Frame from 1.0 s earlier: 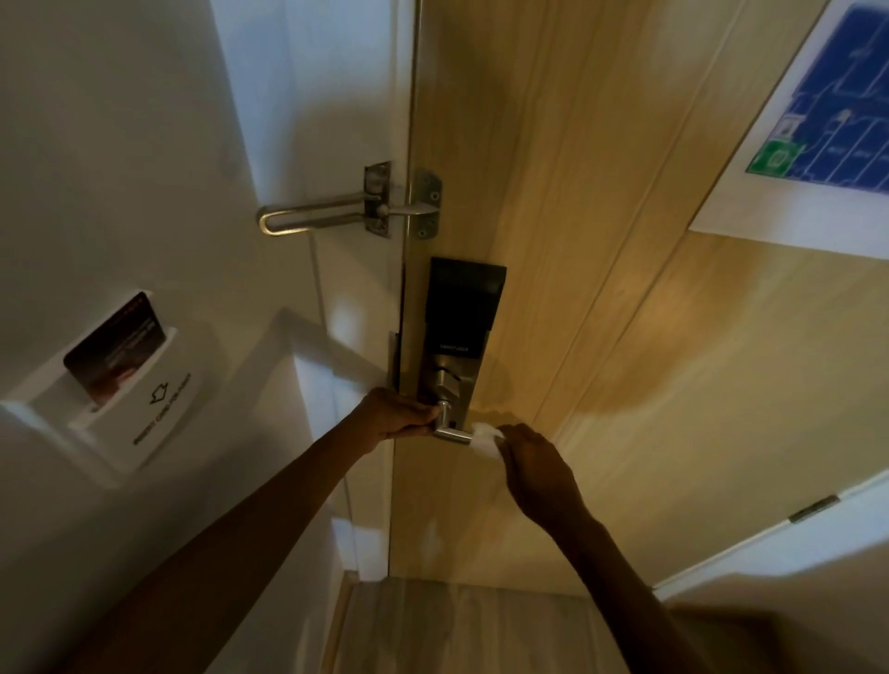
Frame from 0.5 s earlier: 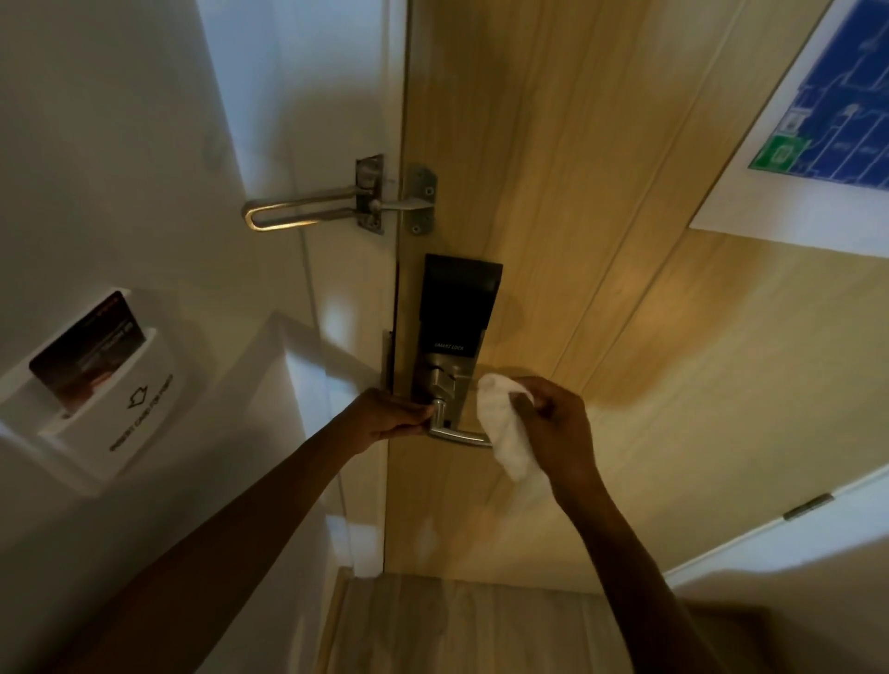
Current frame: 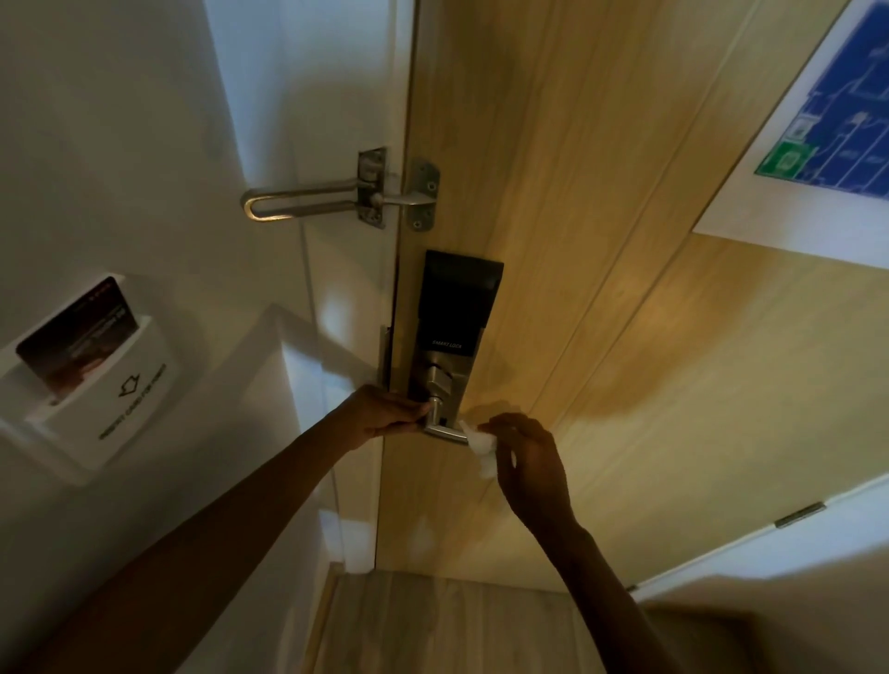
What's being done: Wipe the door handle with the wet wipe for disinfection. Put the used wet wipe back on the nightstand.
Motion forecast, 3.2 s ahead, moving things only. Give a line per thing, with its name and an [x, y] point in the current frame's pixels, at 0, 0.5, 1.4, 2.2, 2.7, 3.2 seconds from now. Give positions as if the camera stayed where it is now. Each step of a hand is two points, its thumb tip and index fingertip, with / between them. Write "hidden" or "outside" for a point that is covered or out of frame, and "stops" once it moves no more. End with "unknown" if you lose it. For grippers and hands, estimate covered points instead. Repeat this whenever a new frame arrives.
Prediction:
white wet wipe: [481, 447] [436, 450] [458, 452] [447, 449] [476, 452] [575, 488]
left hand: [427, 411]/[426, 406] [429, 410]/[423, 408] [427, 413]/[421, 411] [427, 411]/[422, 407] [422, 416]/[421, 410] [486, 499]/[478, 499]
right hand: [498, 439]/[488, 426] [450, 464]/[440, 434] [476, 471]/[465, 445] [464, 458]/[458, 438] [484, 453]/[481, 437] [578, 475]/[581, 483]

